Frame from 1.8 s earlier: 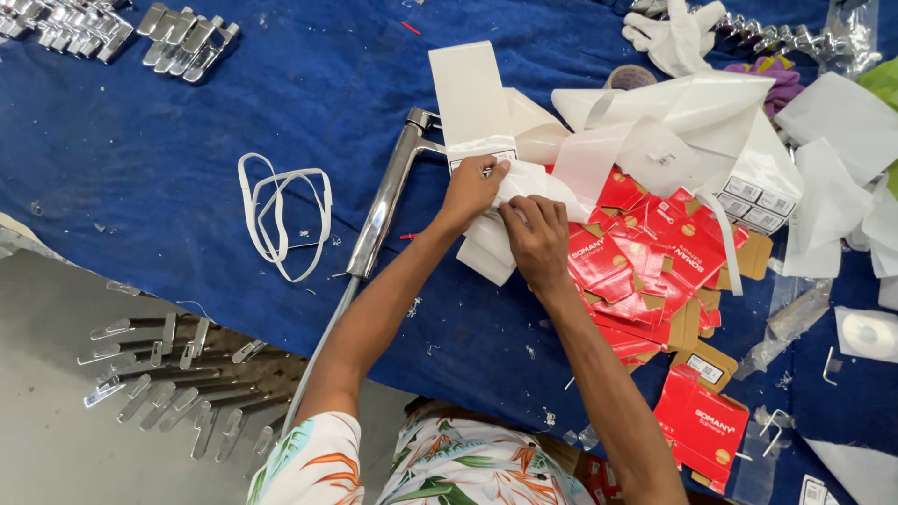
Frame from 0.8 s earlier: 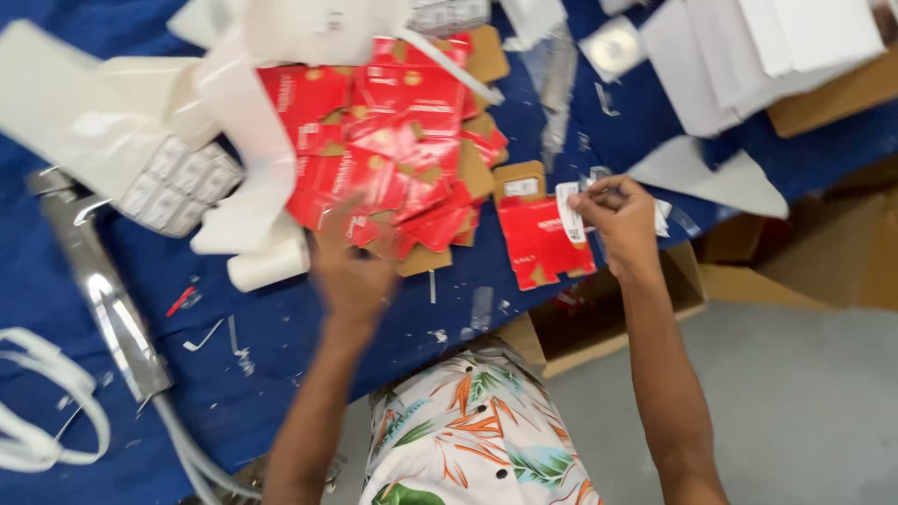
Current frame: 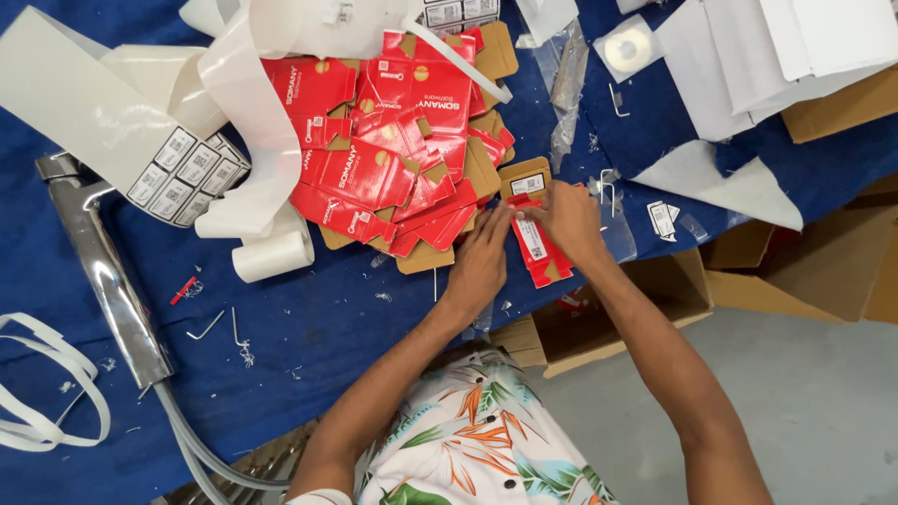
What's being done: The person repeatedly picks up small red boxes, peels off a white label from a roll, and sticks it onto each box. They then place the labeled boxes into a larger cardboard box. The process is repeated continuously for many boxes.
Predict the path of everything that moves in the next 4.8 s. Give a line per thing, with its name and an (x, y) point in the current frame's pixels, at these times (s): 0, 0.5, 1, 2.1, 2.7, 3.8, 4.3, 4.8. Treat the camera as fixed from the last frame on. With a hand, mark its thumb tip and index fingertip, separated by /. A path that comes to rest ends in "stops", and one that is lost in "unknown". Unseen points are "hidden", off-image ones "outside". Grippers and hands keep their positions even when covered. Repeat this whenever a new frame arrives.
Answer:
flat red box: (542, 231) (554, 227) (710, 284) hidden hidden hidden hidden hidden
flat red box: hidden hidden hidden (321, 160) (410, 125) (473, 251) stops
strip of small QR labels: (129, 133) (129, 133) (129, 133) (129, 133) (129, 133) (85, 113) (44, 105) (64, 131)
long white label: (530, 237) (533, 231) (688, 277) hidden hidden hidden hidden hidden
left hand: (498, 246)/(507, 206) (506, 245)/(508, 204) (481, 254)/(490, 221) (307, 241)/(277, 208) (282, 230)/(256, 192) (22, 190)/(47, 183) (26, 195)/(56, 202) (382, 221)/(373, 192)
right hand: (520, 215)/(552, 207) (553, 266)/(582, 207) (714, 307)/(726, 287) (304, 202)/(322, 133) (441, 150)/(458, 146) (73, 234)/(54, 217) outside (453, 168)/(458, 164)

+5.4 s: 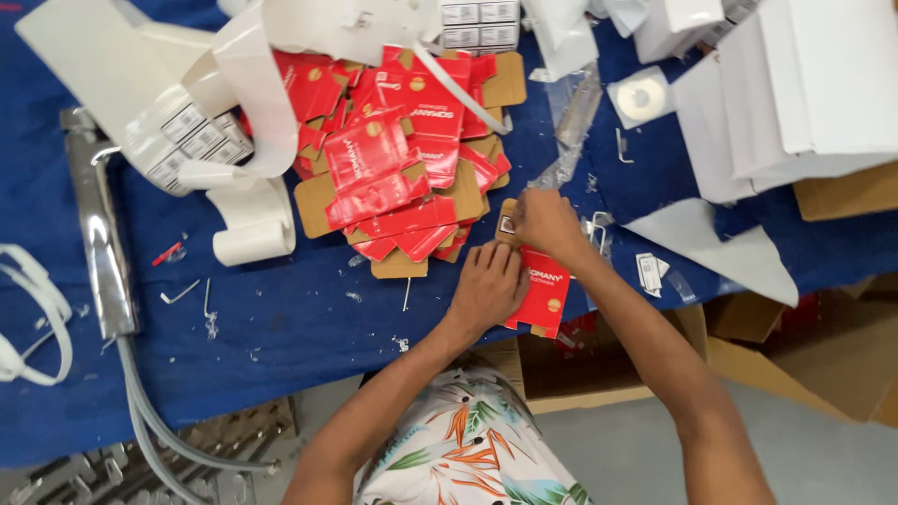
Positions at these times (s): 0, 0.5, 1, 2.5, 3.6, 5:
flat red box: (536, 281) (528, 271) (502, 301) stops
white label roll with trailing backing: (254, 220) (254, 220) (246, 212) (276, 192) (236, 187) (221, 209)
small QR label: (509, 224) (512, 222) (483, 255) stops
long white label: hidden hidden hidden (205, 192) (179, 228) (488, 300)
long white label: hidden hidden hidden hidden (244, 201) (217, 175)
left hand: (527, 270)/(516, 254) (509, 268)/(500, 252) (177, 202)/(143, 177) (188, 172)/(218, 174) (185, 138)/(198, 143) (454, 299)/(465, 265)
right hand: (510, 219)/(526, 207) (564, 219)/(556, 184) (248, 245)/(264, 211) (201, 198)/(176, 169) (205, 248)/(196, 233) (499, 336)/(554, 290)

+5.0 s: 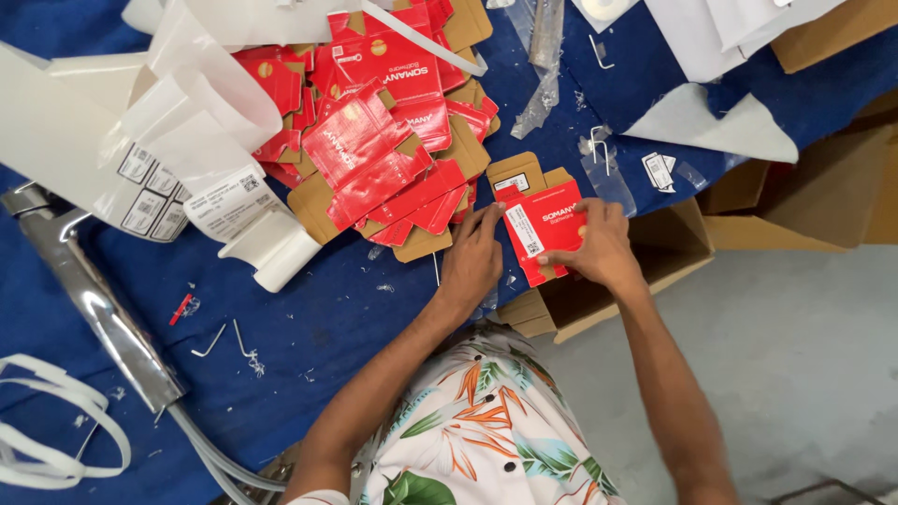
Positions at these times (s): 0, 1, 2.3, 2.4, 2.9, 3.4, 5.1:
flat red box: (544, 224) (681, 251) hidden hidden hidden hidden hidden
flat red box: (361, 154) (361, 154) (555, 174) (549, 183) (529, 195) stops
white label roll with trailing backing: (250, 222) (250, 222) (250, 222) (250, 222) (189, 200) (182, 213) hidden
small QR label: (511, 184) (696, 212) hidden hidden hidden hidden hidden
long white label: (523, 230) (664, 241) hidden hidden hidden hidden hidden
long white label: (227, 198) (227, 198) (227, 198) (227, 198) (196, 208) (197, 234) hidden
left hand: (492, 238)/(495, 201) (481, 254)/(477, 237) (202, 247)/(163, 235) (192, 211)/(129, 196) (144, 211)/(121, 192) (120, 237)/(112, 236) (185, 212)/(199, 209)
right hand: (541, 260)/(582, 202) (704, 268)/(697, 271) (470, 229)/(502, 177) (484, 224)/(528, 182) (176, 204)/(197, 168) (160, 228)/(168, 186) unknown

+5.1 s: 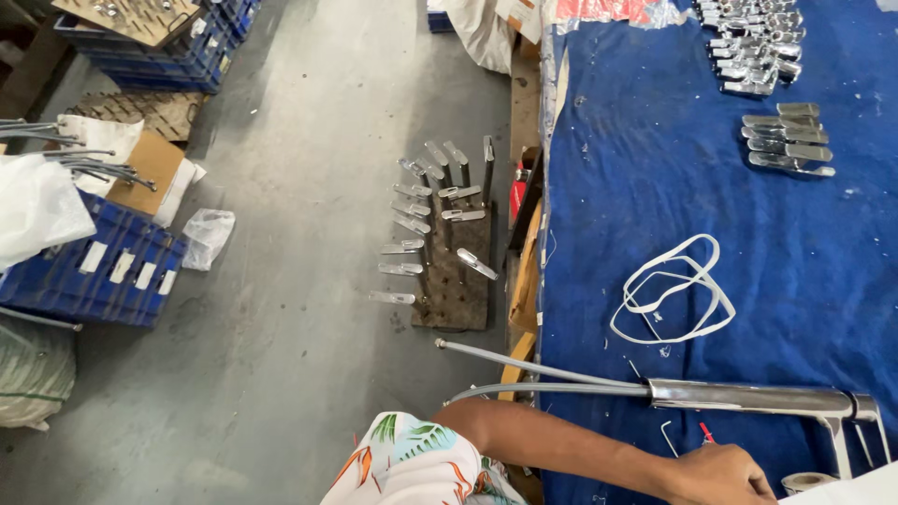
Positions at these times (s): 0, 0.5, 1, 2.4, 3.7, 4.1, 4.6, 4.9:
strip of small QR labels: outside outside outside outside (864, 474) (845, 428) stops
left hand: outside (799, 492)/(797, 490) outside (808, 499)/(801, 447) (863, 467)/(849, 396) outside outside outside

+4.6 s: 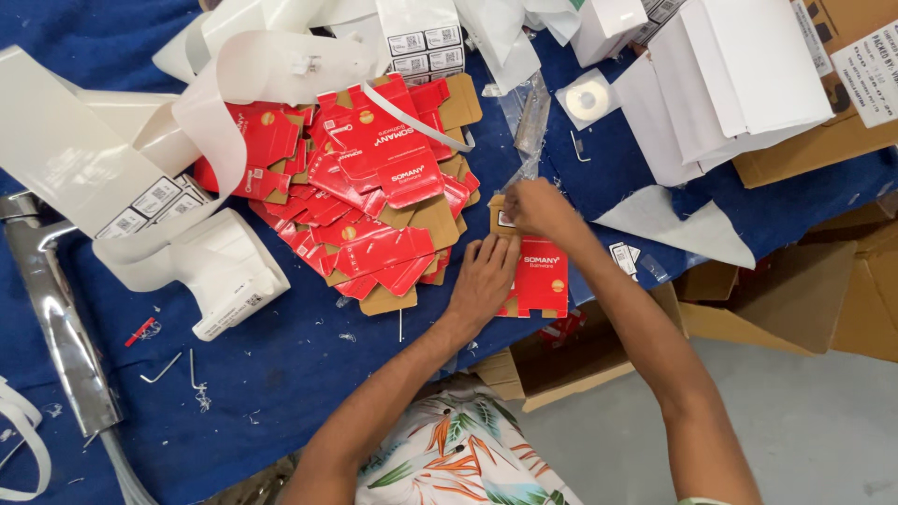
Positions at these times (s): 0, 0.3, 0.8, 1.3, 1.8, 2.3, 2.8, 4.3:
flat red box: (533, 269) (533, 269) (548, 296) (656, 403) hidden hidden hidden hidden
white label roll with trailing backing: (227, 278) (227, 278) (227, 278) (227, 278) (227, 278) (227, 278) (161, 295) (227, 261)
long white label: hidden hidden (535, 300) (666, 387) hidden hidden hidden hidden
small QR label: (507, 217) (514, 221) (543, 240) (687, 367) hidden hidden hidden hidden
left hand: (510, 262)/(513, 235) (505, 261)/(509, 238) (529, 262)/(536, 246) (545, 319)/(550, 297) (330, 312)/(309, 294) (142, 336)/(141, 337) (101, 363)/(77, 336) (166, 279)/(170, 256)
right hand: (506, 216)/(511, 205) (515, 229)/(523, 173) (577, 297)/(589, 269) (692, 418)/(691, 404) (682, 327)/(697, 319) (210, 324)/(224, 297) (176, 303)/(196, 300) (178, 353)/(168, 346)

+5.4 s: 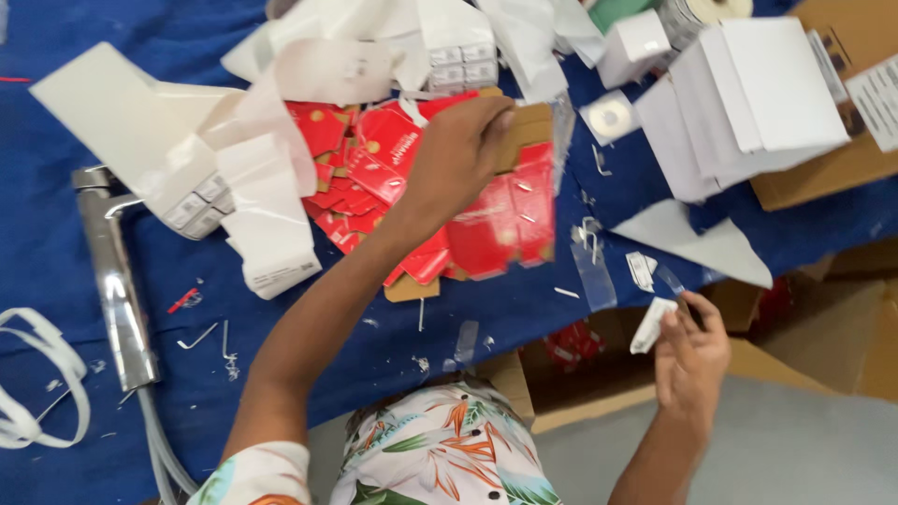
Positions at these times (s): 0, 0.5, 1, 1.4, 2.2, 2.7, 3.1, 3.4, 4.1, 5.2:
flat red box: (502, 203) (516, 248) (516, 253) (516, 244) (510, 259) (510, 259) (510, 259) (510, 259) (513, 240) (524, 249)
strip of small QR labels: (140, 143) (140, 143) (140, 143) (140, 143) (114, 153) (97, 158) (99, 155) (128, 143) stops
long white label: (651, 325) (550, 252) (533, 245) (542, 250) stops
small QR label: hidden hidden hidden hidden hidden hidden hidden hidden (583, 187) (544, 202)
left hand: (499, 133)/(502, 122) (516, 220)/(517, 206) (515, 222)/(523, 208) (509, 214)/(516, 201) (119, 220)/(117, 219) (130, 225)/(149, 228) (134, 218)/(149, 226) (144, 209)/(111, 203) (555, 244)/(538, 201) (545, 212)/(552, 205)
right hand: (667, 319)/(683, 298) (554, 237)/(564, 229) (522, 222)/(554, 219) (546, 273)/(564, 243) (195, 253)/(199, 235) (120, 255)/(99, 245) (134, 250)/(123, 245) (299, 239)/(295, 226) (578, 181)/(583, 180) (563, 209)/(573, 192)

